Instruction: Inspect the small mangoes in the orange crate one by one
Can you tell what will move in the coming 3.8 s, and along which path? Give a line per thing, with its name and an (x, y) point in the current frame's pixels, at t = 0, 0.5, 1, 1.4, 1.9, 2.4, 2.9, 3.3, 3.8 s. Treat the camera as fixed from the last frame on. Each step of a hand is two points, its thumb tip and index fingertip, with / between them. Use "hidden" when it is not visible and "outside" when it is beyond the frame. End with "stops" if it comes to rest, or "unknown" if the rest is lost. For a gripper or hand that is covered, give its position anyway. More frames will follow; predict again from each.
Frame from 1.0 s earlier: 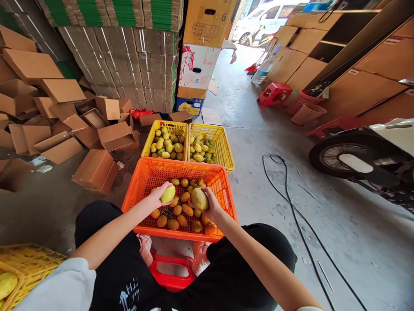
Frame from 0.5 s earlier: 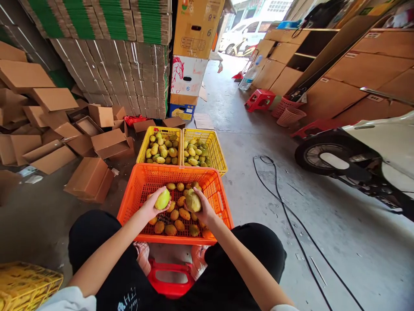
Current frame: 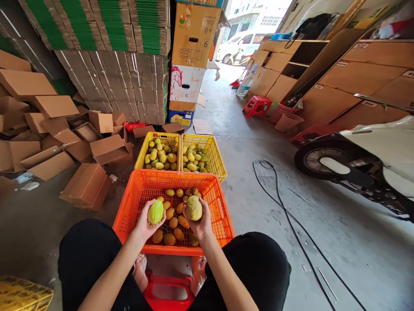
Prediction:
smooth bright yellow-green mango: (155, 213) (155, 236) (154, 233) (153, 232) (152, 236) (153, 236) (153, 237) (159, 235) (158, 236)
dull mottled green mango: (193, 208) (184, 222) (183, 223) (188, 224) (186, 228) (181, 232) stops
left hand: (155, 201)/(155, 201) (155, 223)/(160, 222) (153, 221)/(153, 220) (157, 218)/(155, 221) (157, 227)/(153, 228) (148, 225)/(155, 226) (158, 229)/(153, 228) (157, 221)/(159, 224) (160, 226)/(156, 225)
right hand: (196, 197)/(196, 198) (187, 209)/(183, 208) (186, 209)/(183, 213) (189, 213)/(186, 213) (187, 223)/(187, 221) (183, 222)/(182, 223) (178, 226)/(182, 224) (179, 224)/(178, 223) (176, 226)/(177, 223)

